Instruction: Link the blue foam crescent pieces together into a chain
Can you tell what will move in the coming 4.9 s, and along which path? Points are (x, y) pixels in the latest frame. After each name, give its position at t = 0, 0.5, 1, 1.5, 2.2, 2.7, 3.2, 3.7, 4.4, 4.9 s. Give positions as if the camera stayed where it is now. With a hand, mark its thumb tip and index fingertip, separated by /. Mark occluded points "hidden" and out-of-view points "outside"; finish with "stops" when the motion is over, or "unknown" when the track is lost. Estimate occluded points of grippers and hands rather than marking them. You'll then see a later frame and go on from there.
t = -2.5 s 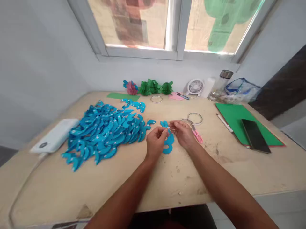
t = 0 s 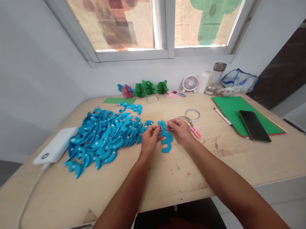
left hand: (162, 128)/(161, 128) (166, 129)/(166, 129) (165, 130)/(165, 129) (165, 129)/(164, 129) (163, 127)/(166, 125) (160, 127)/(161, 122) (161, 126)/(164, 124) (161, 127)/(164, 124) (164, 128)/(167, 124) (165, 128)/(167, 124)

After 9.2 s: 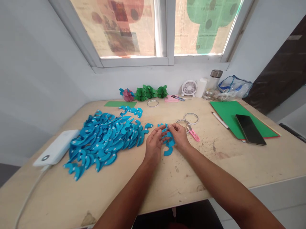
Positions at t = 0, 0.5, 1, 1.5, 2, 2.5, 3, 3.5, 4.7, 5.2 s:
blue crescent piece: (165, 129) (168, 130) (168, 131) (167, 129) (163, 136) (162, 138) stops
left hand: (162, 130)/(165, 127) (166, 132)/(168, 127) (166, 132)/(168, 127) (164, 131)/(165, 126) (163, 129)/(164, 129) (162, 130)/(162, 131) (160, 129)/(161, 132) (160, 129)/(160, 133) (161, 130)/(160, 129) (161, 131)/(160, 130)
right hand: (168, 126)/(168, 130) (169, 125)/(169, 129) (169, 125)/(168, 128) (169, 124)/(169, 130) (165, 128)/(166, 133) (162, 129)/(164, 135) (160, 130)/(162, 135) (160, 130)/(162, 136) (163, 133)/(161, 133) (162, 134)/(161, 135)

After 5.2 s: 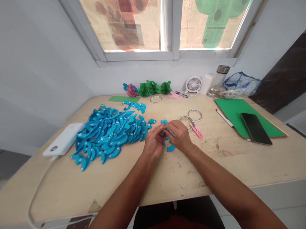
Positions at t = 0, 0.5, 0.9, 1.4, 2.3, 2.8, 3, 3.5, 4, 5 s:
right hand: (166, 130)/(164, 131) (166, 130)/(166, 133) (167, 128)/(167, 131) (166, 127)/(168, 129) (166, 128)/(169, 129) (168, 129)/(169, 130) (167, 129)/(169, 130) (168, 130)/(169, 131) (169, 131)/(170, 132) (168, 126)/(168, 129)

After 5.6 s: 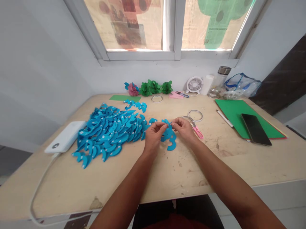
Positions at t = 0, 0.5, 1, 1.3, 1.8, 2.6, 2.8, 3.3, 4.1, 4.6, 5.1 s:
blue crescent piece: (167, 132) (165, 137) (165, 136) (162, 137) (162, 138) (161, 141) (161, 142) (163, 145) (161, 138) stops
left hand: (167, 126)/(165, 125) (162, 123)/(160, 128) (170, 127)/(170, 133) (166, 126)/(168, 132) (169, 133)/(166, 136) (170, 136)/(169, 139) (167, 137)/(167, 141) (167, 143)/(171, 137) (167, 131)/(166, 134) (166, 129)/(167, 132) (165, 129)/(167, 133)
right hand: (171, 124)/(172, 125) (170, 123)/(172, 125) (172, 123)/(173, 125) (174, 119)/(173, 118) (166, 130)/(163, 129) (164, 136)/(163, 134) (164, 137)/(164, 136) (166, 143)/(168, 143) (165, 133)/(166, 133) (166, 131)/(163, 132) (166, 130)/(163, 133)

